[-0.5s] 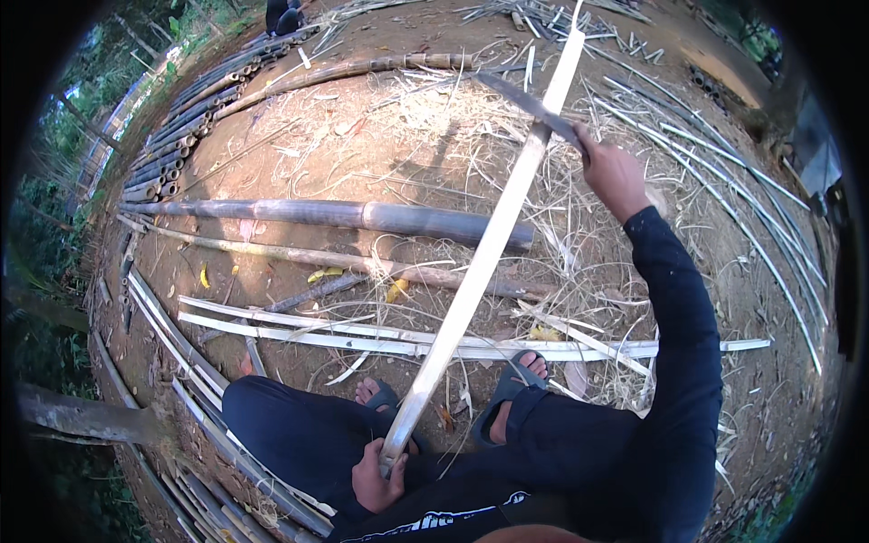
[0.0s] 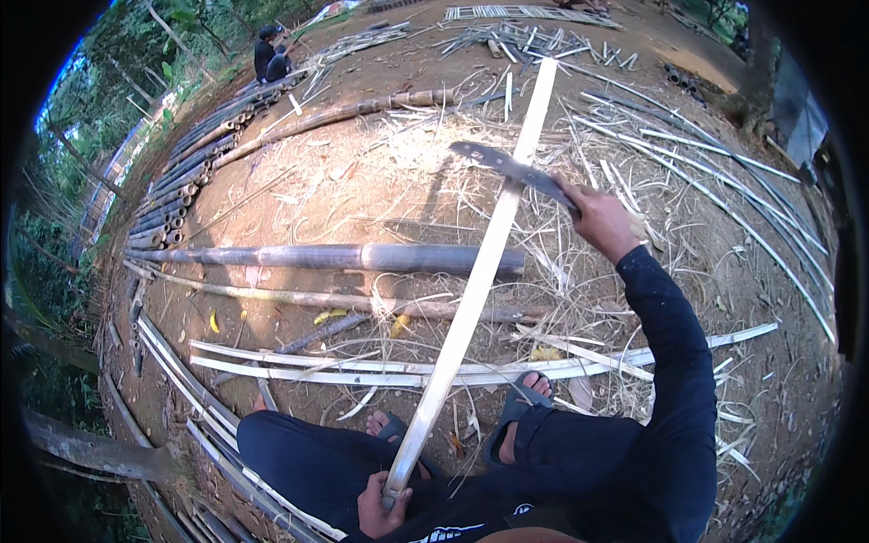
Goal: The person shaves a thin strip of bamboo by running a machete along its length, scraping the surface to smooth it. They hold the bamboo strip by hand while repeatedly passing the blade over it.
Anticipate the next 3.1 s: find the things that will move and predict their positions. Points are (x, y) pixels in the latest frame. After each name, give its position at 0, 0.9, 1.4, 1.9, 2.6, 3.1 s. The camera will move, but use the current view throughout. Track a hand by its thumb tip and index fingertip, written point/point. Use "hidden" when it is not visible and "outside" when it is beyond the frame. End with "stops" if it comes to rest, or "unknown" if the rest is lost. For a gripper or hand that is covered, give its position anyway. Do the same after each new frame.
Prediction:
long pale bamboo strip: (486, 265) (469, 263) (466, 232) (483, 238) (467, 243) (462, 252)
broad steel machete: (521, 172) (519, 166) (475, 212) (514, 131) (513, 98) (436, 275)
left hand: (413, 491)/(393, 479) (446, 338)/(453, 355) (438, 332)/(443, 353) (437, 363)/(439, 384) (408, 400)/(411, 424) (419, 391)/(422, 410)
right hand: (569, 205)/(555, 172) (568, 204)/(555, 170) (534, 201)/(505, 178) (561, 150)/(543, 122) (546, 116)/(543, 103) (500, 258)/(465, 239)

